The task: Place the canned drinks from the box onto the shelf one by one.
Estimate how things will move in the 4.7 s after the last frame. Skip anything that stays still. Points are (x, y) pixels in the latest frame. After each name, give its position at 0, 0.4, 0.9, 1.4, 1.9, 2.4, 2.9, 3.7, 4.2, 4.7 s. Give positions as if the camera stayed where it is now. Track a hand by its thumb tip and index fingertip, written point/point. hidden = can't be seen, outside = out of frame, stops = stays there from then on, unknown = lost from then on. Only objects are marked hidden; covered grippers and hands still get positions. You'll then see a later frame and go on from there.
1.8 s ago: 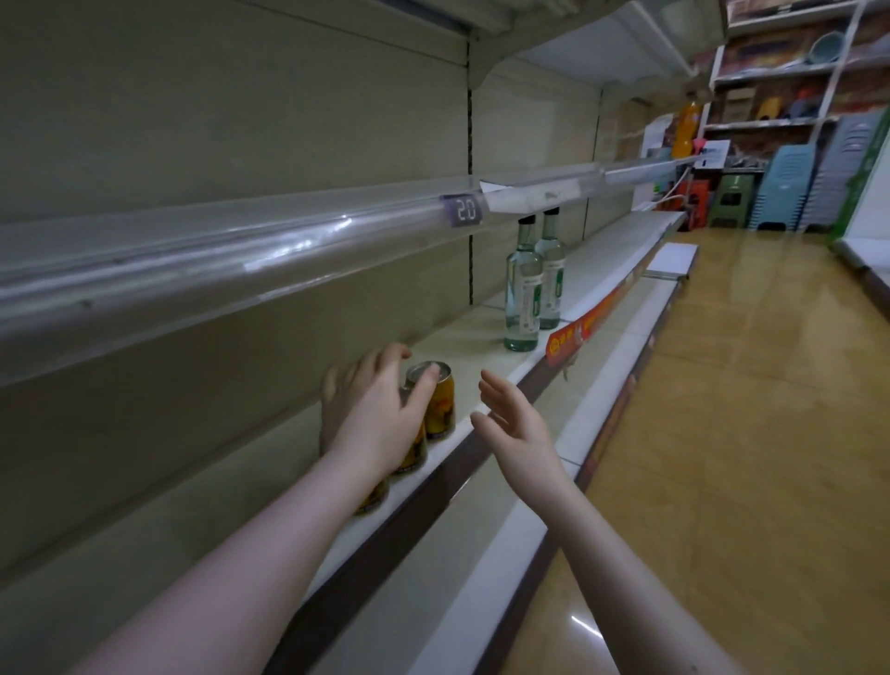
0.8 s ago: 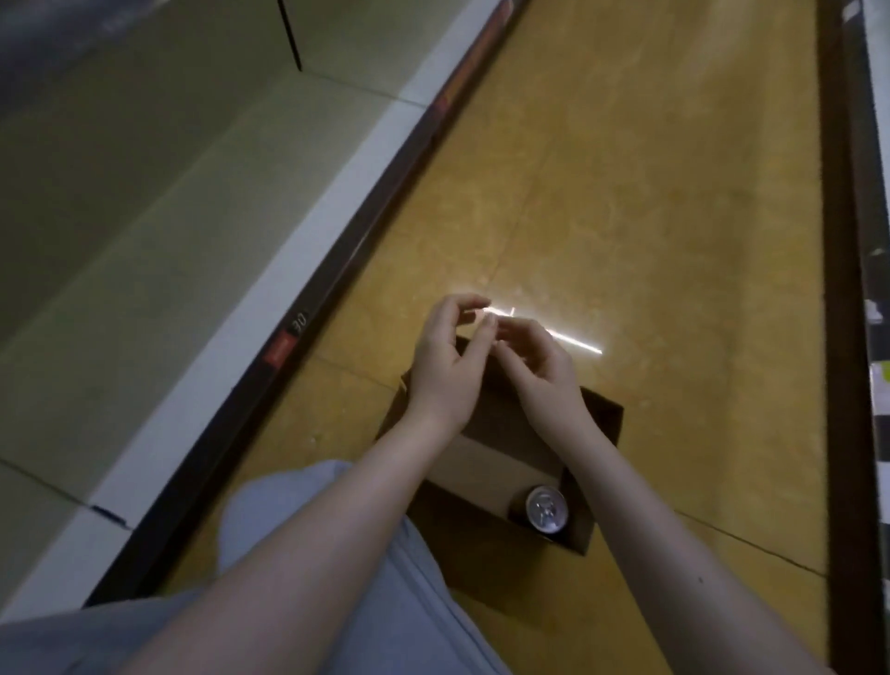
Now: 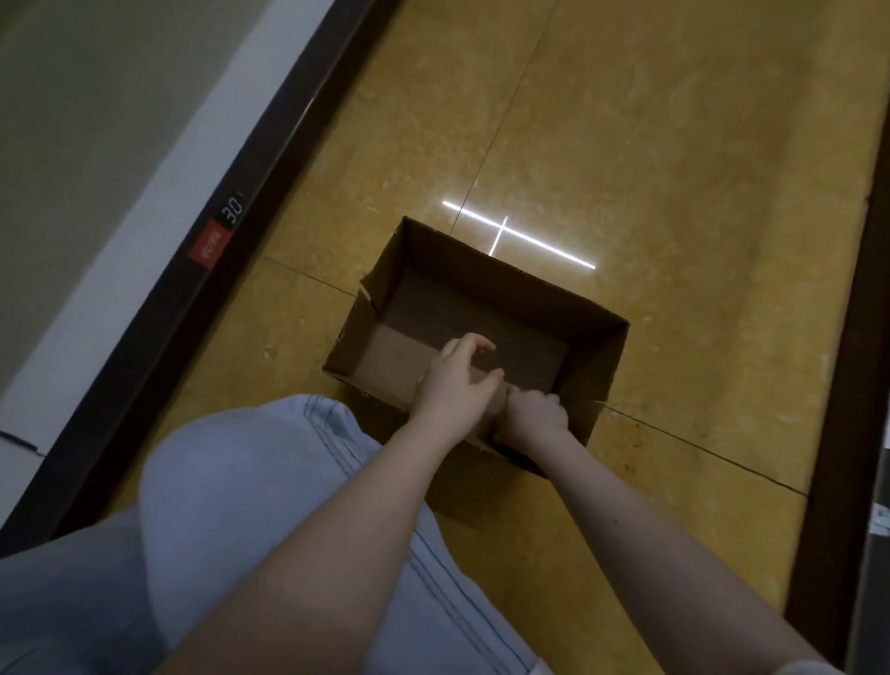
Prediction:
gold drink can: (509, 433) (510, 429) (483, 344) hidden hidden hidden hidden hidden hidden hidden
left hand: (500, 367)/(496, 343) (478, 391)/(495, 356) (516, 380)/(496, 305) unknown
right hand: (501, 425)/(515, 395) (499, 422)/(515, 411) (451, 347)/(477, 318) unknown

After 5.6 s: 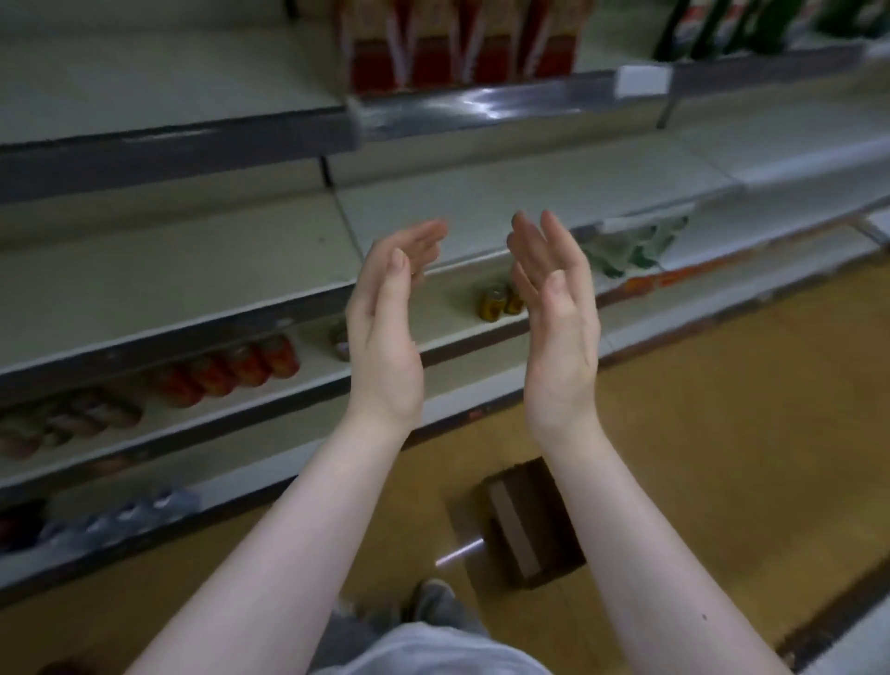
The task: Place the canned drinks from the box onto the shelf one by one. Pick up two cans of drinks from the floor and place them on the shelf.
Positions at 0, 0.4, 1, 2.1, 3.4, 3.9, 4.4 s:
left hand: (397, 254)/(441, 229) outside unknown
right hand: (541, 271)/(527, 220) outside unknown

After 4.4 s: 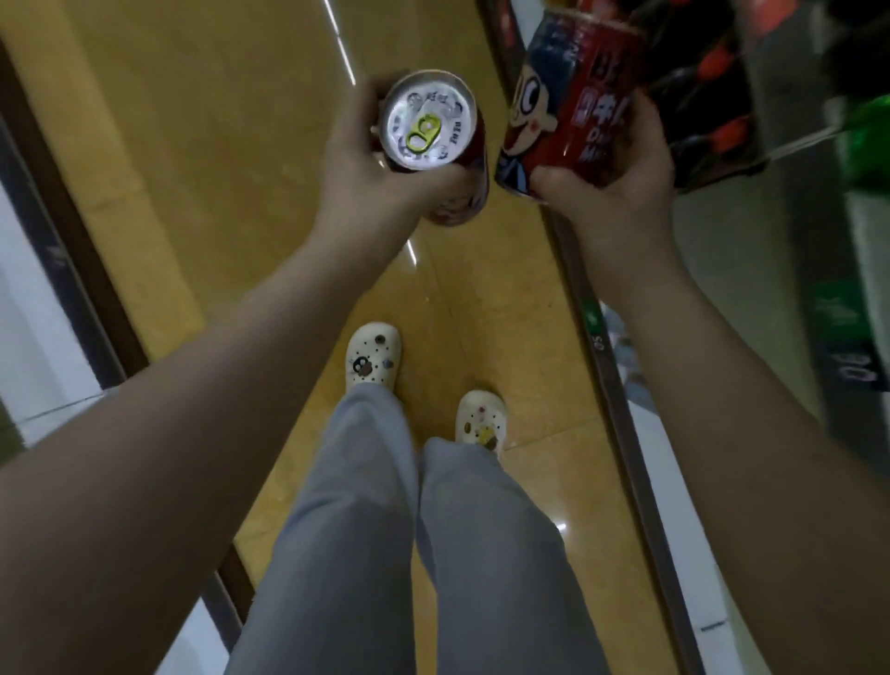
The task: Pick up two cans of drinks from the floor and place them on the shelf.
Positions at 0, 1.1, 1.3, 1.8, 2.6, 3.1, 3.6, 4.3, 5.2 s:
red can with cartoon face in light blue hat: (435, 145) hidden hidden hidden hidden hidden outside outside outside
red can with cartoon face in dark blue headwear: (570, 106) hidden hidden hidden hidden hidden outside outside outside

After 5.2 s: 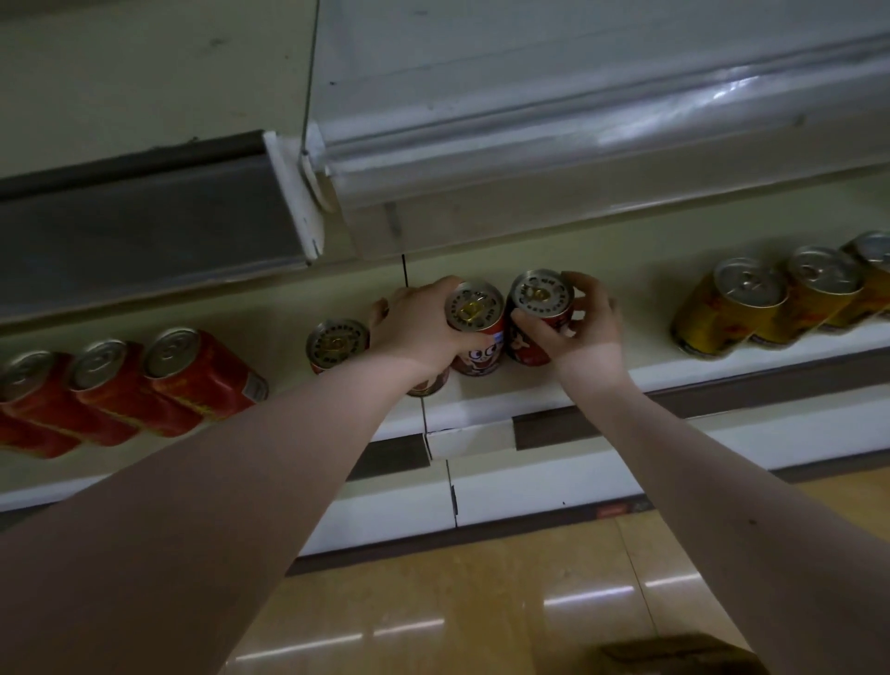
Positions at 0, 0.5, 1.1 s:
red can with cartoon face in light blue hat: (476, 327) (479, 349) (485, 348)
red can with cartoon face in dark blue headwear: (537, 317) (543, 336) (543, 336)
left hand: (494, 329)/(466, 277) (491, 356)/(475, 288) (490, 362)/(489, 286)
right hand: (517, 311)/(562, 269) (554, 336)/(557, 296) (567, 325)/(576, 273)

